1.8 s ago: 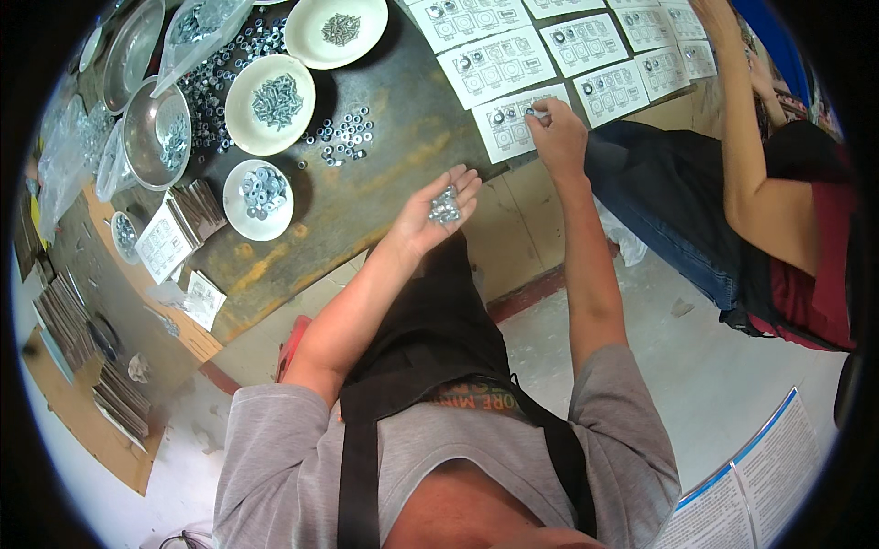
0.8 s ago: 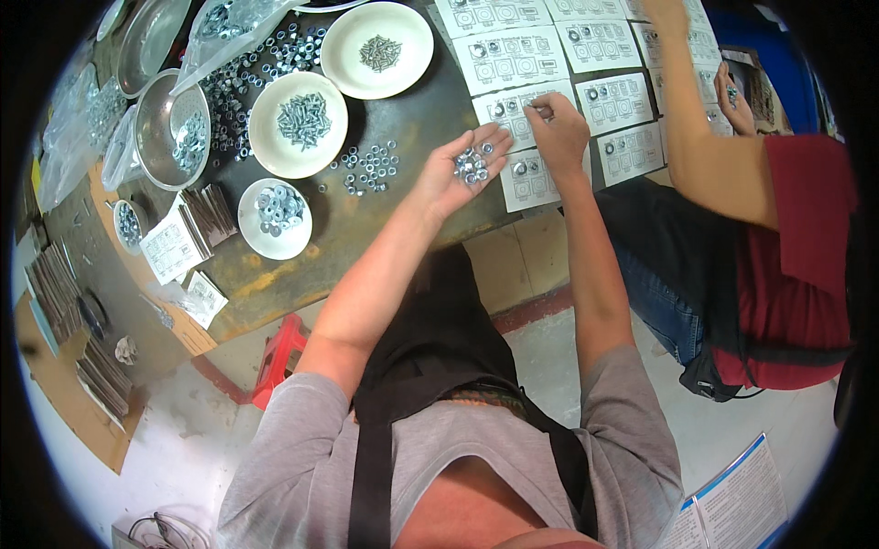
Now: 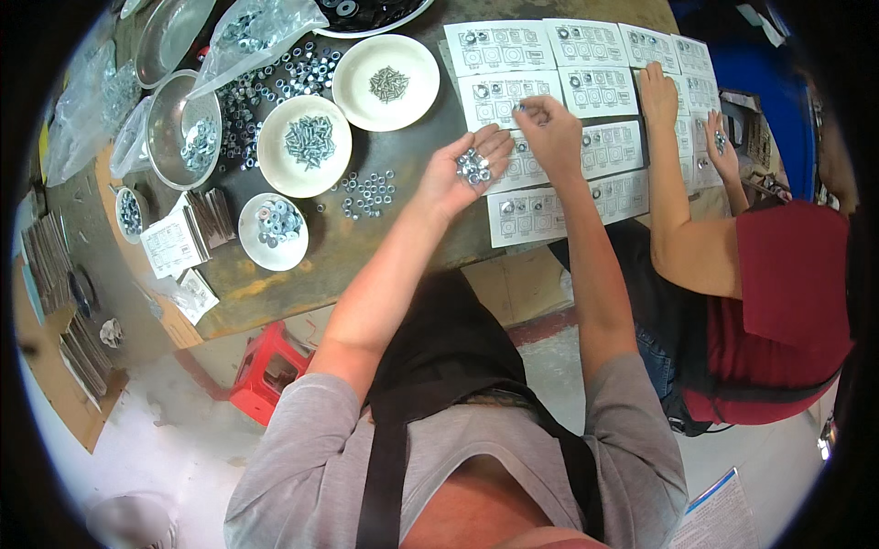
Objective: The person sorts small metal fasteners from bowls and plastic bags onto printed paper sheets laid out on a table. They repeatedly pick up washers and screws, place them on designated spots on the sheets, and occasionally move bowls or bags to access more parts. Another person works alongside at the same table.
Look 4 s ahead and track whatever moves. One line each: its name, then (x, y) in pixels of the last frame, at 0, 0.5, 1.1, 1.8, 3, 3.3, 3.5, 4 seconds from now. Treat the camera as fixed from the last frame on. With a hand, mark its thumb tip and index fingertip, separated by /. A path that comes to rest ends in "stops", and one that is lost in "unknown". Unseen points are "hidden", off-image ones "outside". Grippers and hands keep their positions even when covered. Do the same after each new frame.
handful of silver hex nuts: (474, 167) (475, 141) (475, 136) (476, 140) (541, 94) (532, 100) (523, 102) (531, 91)
left hand: (471, 134)/(496, 129) (462, 109)/(486, 98) (471, 103)/(488, 94) (468, 106)/(487, 97) (540, 60)/(560, 58) (531, 68)/(545, 67) (521, 71)/(534, 68) (524, 60)/(546, 58)
right hand: (517, 115)/(521, 108) (503, 132)/(507, 117) (519, 56)/(522, 46) (505, 51)/(507, 42) (563, 101)/(568, 89) (596, 54)/(598, 53) (585, 42)/(586, 40) (584, 60)/(582, 54)

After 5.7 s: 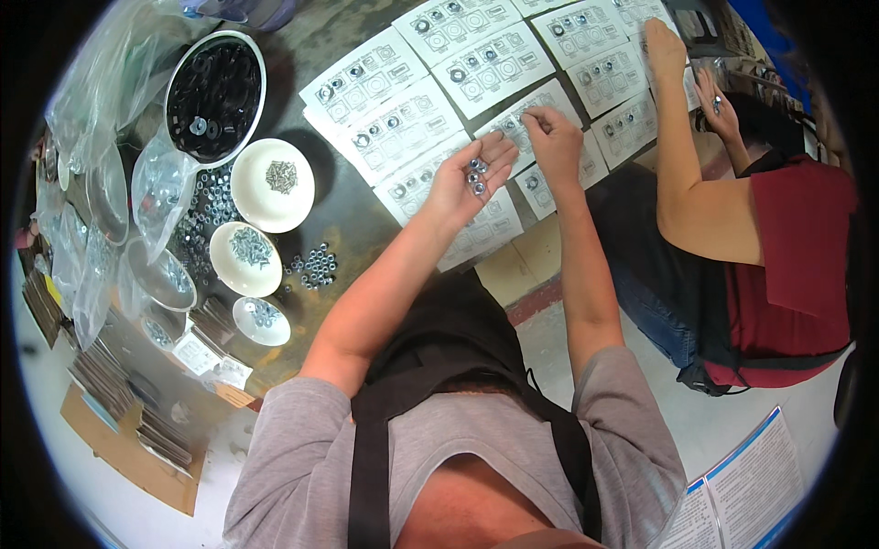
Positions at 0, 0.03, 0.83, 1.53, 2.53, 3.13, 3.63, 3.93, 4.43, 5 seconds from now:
handful of silver hex nuts: (477, 176) (477, 175) (513, 239) (500, 234) (208, 210) hidden hidden hidden hidden hidden
handful of small screws: hidden hidden hidden hidden hidden hidden (293, 153) (270, 190) hidden hidden
left hand: (478, 142)/(500, 137) (476, 141)/(498, 135) (526, 210)/(541, 206) (509, 213)/(523, 208) (213, 210)/(204, 199) (312, 155)/(309, 146) (284, 138)/(298, 140) (256, 175)/(268, 173) (359, 318)/(364, 328) (457, 289)/(462, 296)
right hand: (527, 118)/(529, 114) (527, 117)/(529, 114) (528, 233)/(536, 227) (555, 173)/(561, 167) (395, 242)/(400, 241) (399, 286)/(398, 286) (388, 283)/(390, 283) (370, 285)/(372, 284) (371, 310)/(368, 299) (467, 297)/(465, 289)

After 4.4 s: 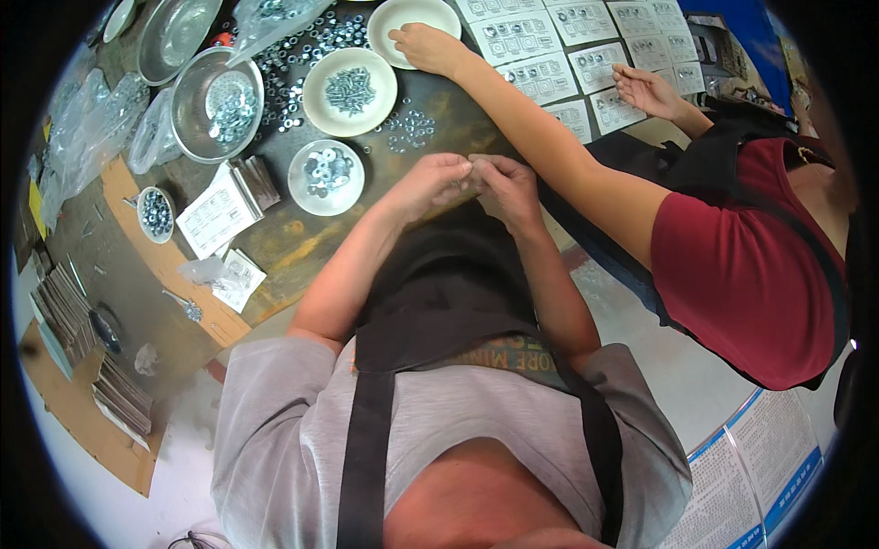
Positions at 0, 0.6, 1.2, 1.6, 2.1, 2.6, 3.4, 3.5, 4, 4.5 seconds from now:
handful of small screws: hidden hidden (532, 130) (522, 136) (552, 129) (541, 118) (522, 102) (526, 95) (529, 73) (506, 54)
left hand: (469, 165)/(470, 179) (553, 163)/(553, 174) (531, 129)/(536, 134) (525, 116)/(536, 122) (552, 107)/(559, 104) (525, 90)/(533, 93) (513, 79)/(529, 86) (507, 71)/(532, 78) (516, 43)/(540, 60) (481, 34)/(503, 35)
right hand: (478, 164)/(471, 158) (563, 170)/(563, 161) (563, 119)/(562, 116) (562, 120)/(561, 113) (563, 114)/(566, 109) (553, 76)/(554, 70) (546, 74)/(544, 70) (551, 76)/(550, 70) (534, 60)/(533, 58) (530, 31)/(529, 28)

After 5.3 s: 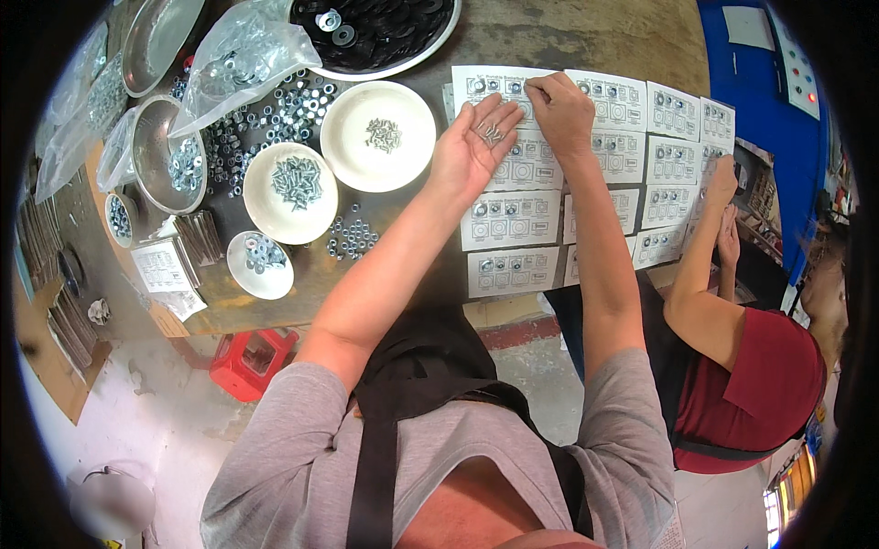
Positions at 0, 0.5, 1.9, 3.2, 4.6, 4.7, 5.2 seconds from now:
handful of small screws: (490, 133) (513, 136) (548, 134) (556, 168) (571, 226) stops
left hand: (466, 104)/(498, 99) (501, 111)/(520, 103) (537, 107)/(561, 107) (562, 157)/(569, 144) (583, 215)/(588, 205) (581, 215)/(586, 205) (575, 214)/(584, 202)
right hand: (529, 87)/(530, 85) (533, 147)/(534, 139) (622, 114)/(625, 100) (617, 146)/(618, 147) (609, 223)/(611, 221) (611, 207)/(612, 206) (591, 239)/(595, 236)

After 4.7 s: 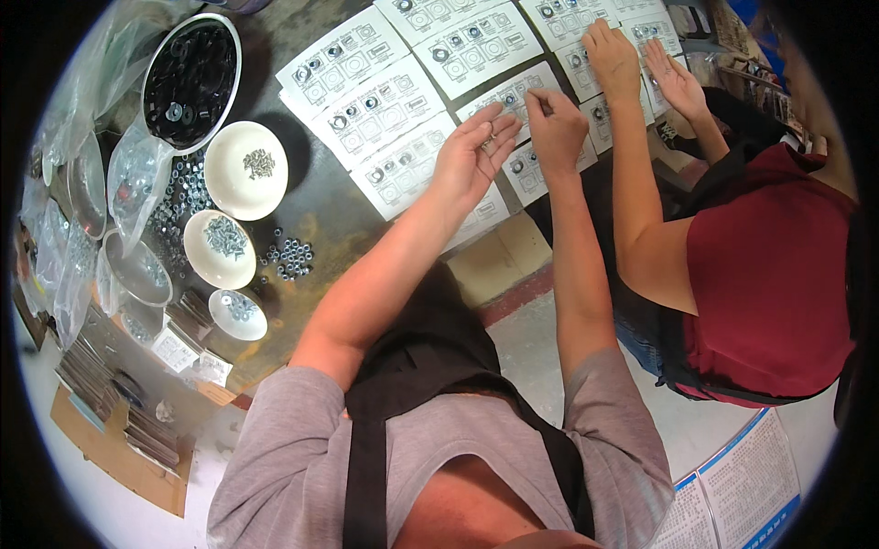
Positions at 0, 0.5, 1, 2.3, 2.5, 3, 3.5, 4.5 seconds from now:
small white bowl of cap nuts: (136, 325) (136, 325) (136, 325) (136, 325) (136, 325) (136, 325) (142, 308) (216, 138)
handful of small screws: (488, 141) (484, 142) (516, 198) hidden hidden hidden hidden hidden
left hand: (487, 122)/(498, 110) (478, 125)/(491, 107) (517, 179)/(528, 164) (326, 172)/(340, 154) (249, 142)/(265, 139) (275, 135)/(284, 140) (153, 311)/(153, 308) (207, 177)/(214, 156)
right hand: (530, 97)/(532, 95) (513, 142)/(515, 135) (529, 198)/(532, 199) (557, 130)/(562, 130) (559, 127)/(561, 130) (585, 140)/(585, 149) (442, 266)/(448, 277) (390, 299)/(392, 297)

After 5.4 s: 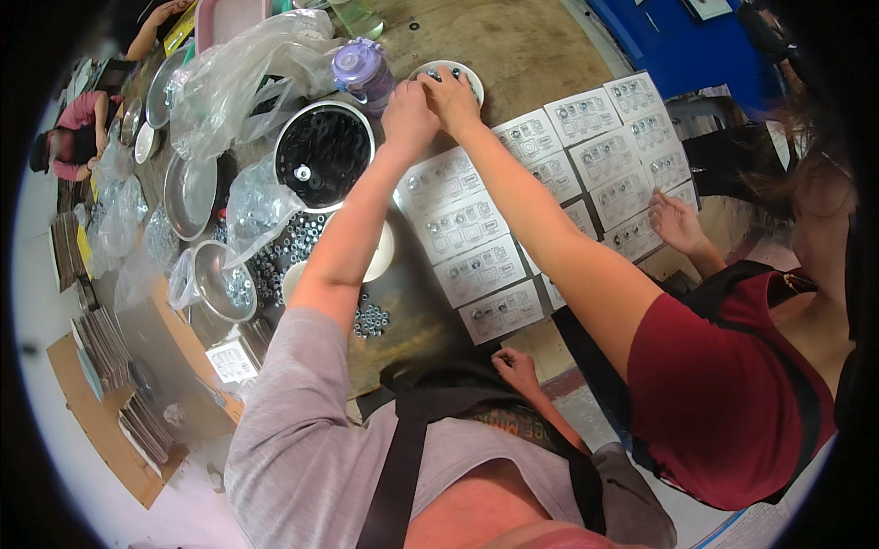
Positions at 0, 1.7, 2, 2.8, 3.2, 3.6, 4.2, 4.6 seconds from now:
handful of silver cap nuts: hidden (477, 217) (472, 260) (462, 335) (463, 318) (462, 301) (460, 275) (463, 257)
silver cap nut: hidden hidden (481, 350) (528, 292) (525, 295) (515, 299) (499, 306) (499, 306)
left hand: (424, 107)/(421, 88) (481, 185)/(491, 193) (483, 323)/(484, 329) (468, 318)/(475, 328) (468, 305)/(482, 303) (481, 300)/(493, 294) (460, 258)/(477, 253) (465, 239)/(481, 232)

